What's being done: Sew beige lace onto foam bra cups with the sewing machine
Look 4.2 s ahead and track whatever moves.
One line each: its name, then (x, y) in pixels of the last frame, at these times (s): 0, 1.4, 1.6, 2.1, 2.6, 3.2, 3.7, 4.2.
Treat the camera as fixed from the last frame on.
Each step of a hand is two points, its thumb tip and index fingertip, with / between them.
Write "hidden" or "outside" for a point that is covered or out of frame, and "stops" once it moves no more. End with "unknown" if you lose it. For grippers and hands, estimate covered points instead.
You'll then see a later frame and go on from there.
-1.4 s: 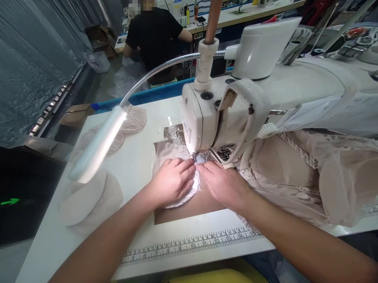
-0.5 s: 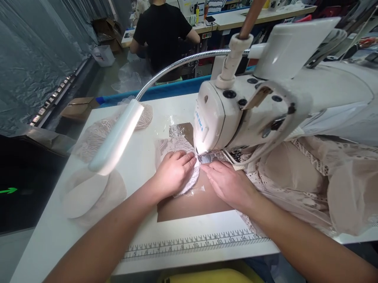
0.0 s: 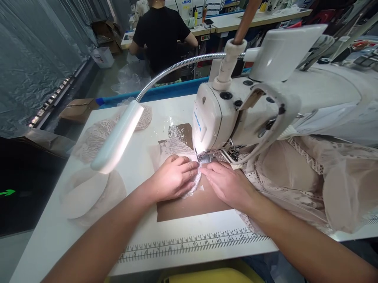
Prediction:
beige foam bra cup with lace: (178, 165) (176, 165) (176, 165) (175, 165) (175, 163) (173, 162) (170, 161) (169, 158)
left hand: (195, 182)/(200, 172) (194, 187)/(189, 184) (196, 187)/(192, 186) (197, 191)/(191, 189) (197, 179)/(199, 169) (196, 174)/(198, 163) (196, 182)/(199, 175) (193, 173)/(197, 166)
right hand: (211, 175)/(200, 170) (209, 178)/(202, 175) (205, 177)/(200, 174) (205, 178)/(202, 182) (208, 184)/(199, 182) (209, 177)/(199, 172) (211, 176)/(200, 172) (211, 175)/(199, 167)

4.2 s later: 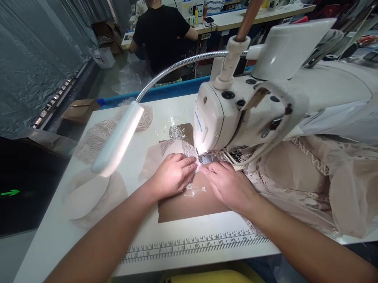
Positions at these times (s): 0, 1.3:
beige foam bra cup with lace: (170, 159) (154, 156)
beige foam bra cup with mesh and lace: (94, 197) (80, 224)
left hand: (194, 174)/(199, 166) (86, 203)/(88, 202)
right hand: (212, 176)/(200, 168) (209, 181)/(200, 176)

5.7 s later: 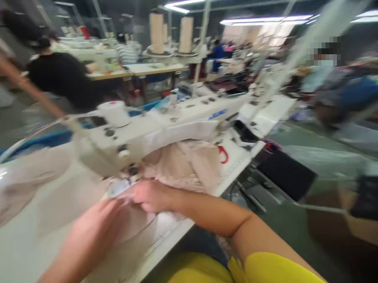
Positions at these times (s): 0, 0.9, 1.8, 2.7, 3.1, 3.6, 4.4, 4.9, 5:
right hand: (136, 206)/(137, 207) (135, 200)/(134, 200) (134, 200)/(136, 199) (135, 199)/(133, 198) stops

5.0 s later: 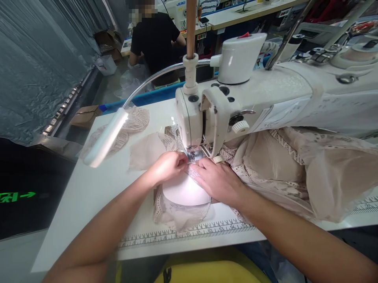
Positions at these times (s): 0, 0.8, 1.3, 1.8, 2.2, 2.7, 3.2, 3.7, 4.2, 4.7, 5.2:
beige foam bra cup with mesh and lace: (184, 192) (184, 192) (184, 191) (185, 190) (187, 191) (187, 191) (183, 187) (177, 182) (175, 181) (173, 176) (173, 176)
left hand: (185, 164)/(185, 167) (186, 163)/(186, 165) (184, 160)/(186, 160) (186, 157)/(189, 158) (191, 169)/(193, 165) (192, 177)/(192, 164) (190, 177)/(192, 161) (181, 172)/(190, 161) (191, 180)/(191, 166) (187, 174)/(193, 164) (190, 176)/(196, 165)
right hand: (198, 175)/(195, 169) (198, 174)/(196, 172) (198, 174)/(196, 171) (199, 174)/(195, 170) (198, 173)/(196, 171) (199, 174)/(196, 170) (199, 173)/(196, 168) (206, 168)/(195, 165) stops

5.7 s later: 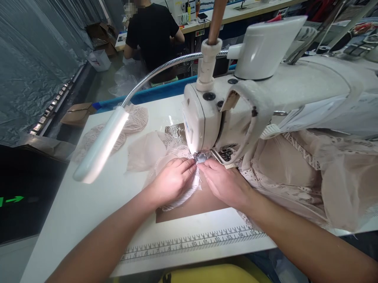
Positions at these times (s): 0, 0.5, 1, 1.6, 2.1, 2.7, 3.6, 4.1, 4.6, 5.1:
beige foam bra cup with mesh and lace: (176, 179) (176, 173) (175, 167) stops
left hand: (191, 177)/(200, 167) (192, 175)/(199, 164) (191, 179)/(196, 165) (187, 172)/(181, 179) (188, 188)/(198, 173) (190, 189)/(196, 170) (186, 187)/(194, 178) (186, 191)/(196, 186) stops
right hand: (208, 172)/(199, 168) (209, 173)/(199, 169) (210, 172)/(198, 167) (209, 175)/(196, 170) (214, 176)/(198, 171) (213, 174)/(196, 167) (214, 178)/(196, 175) (213, 186)/(196, 189) (213, 189)/(196, 192) (211, 188)/(197, 190)

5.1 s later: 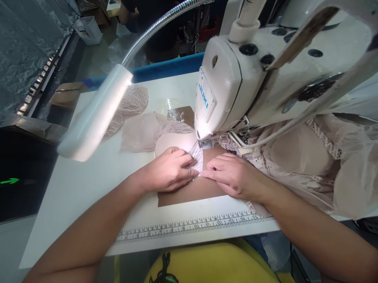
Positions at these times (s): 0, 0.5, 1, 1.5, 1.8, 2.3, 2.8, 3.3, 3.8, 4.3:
beige foam bra cup with mesh and lace: (178, 150) (179, 151) (178, 150) (178, 149) (178, 148) (175, 148) (181, 161) (180, 158) stops
left hand: (192, 178)/(199, 174) (194, 163)/(201, 155) (197, 162)/(201, 150) (194, 162)/(203, 155) (189, 160)/(202, 152) (189, 156)/(200, 145) (195, 171)/(189, 159) (194, 168)/(190, 175) (194, 173)/(191, 175) (201, 172)/(204, 157)
right hand: (217, 175)/(202, 176) (215, 176)/(204, 176) (215, 172)/(204, 173) (218, 162)/(204, 160) (220, 159)/(203, 152) (220, 159)/(203, 152) (220, 158)/(205, 152) (216, 160)/(202, 152) (208, 169)/(214, 178) (210, 171)/(215, 179)

